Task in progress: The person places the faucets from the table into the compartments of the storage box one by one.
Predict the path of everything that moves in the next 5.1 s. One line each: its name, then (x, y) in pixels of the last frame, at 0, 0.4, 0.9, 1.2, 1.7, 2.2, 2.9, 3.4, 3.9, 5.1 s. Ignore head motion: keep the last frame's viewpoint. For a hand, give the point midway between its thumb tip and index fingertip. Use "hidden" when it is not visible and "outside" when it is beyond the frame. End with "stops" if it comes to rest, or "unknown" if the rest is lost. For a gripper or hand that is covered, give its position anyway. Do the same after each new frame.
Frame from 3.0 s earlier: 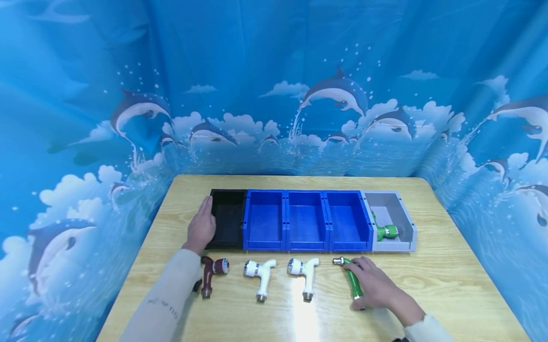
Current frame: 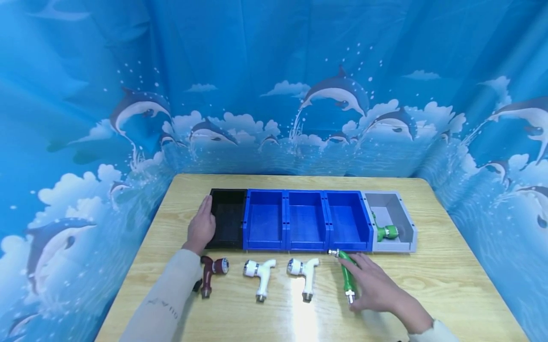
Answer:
green faucet: (348, 271) (344, 268) (342, 266) (342, 264) (342, 263) (341, 260) (341, 259) (341, 260) (340, 258) (342, 248)
right hand: (344, 282) (340, 280) (338, 277) (337, 276) (337, 274) (337, 271) (337, 270) (336, 270) (336, 269) (338, 259)

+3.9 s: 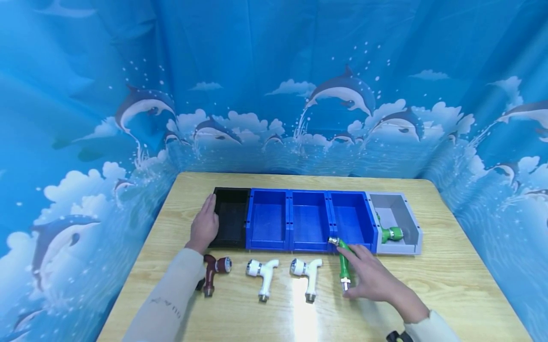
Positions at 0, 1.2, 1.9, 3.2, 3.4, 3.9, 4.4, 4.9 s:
green faucet: (344, 259) (346, 250) (344, 245) (342, 236) (341, 235) (342, 231) (342, 228) (343, 226)
right hand: (340, 270) (342, 260) (339, 256) (336, 247) (337, 245) (338, 241) unknown

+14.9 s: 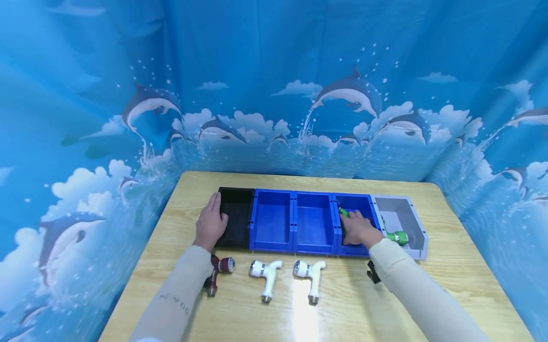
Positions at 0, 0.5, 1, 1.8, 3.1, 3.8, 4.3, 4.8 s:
right hand: (341, 228) (341, 228) (341, 228) (350, 227) (335, 242) (323, 259) (315, 268) (312, 272)

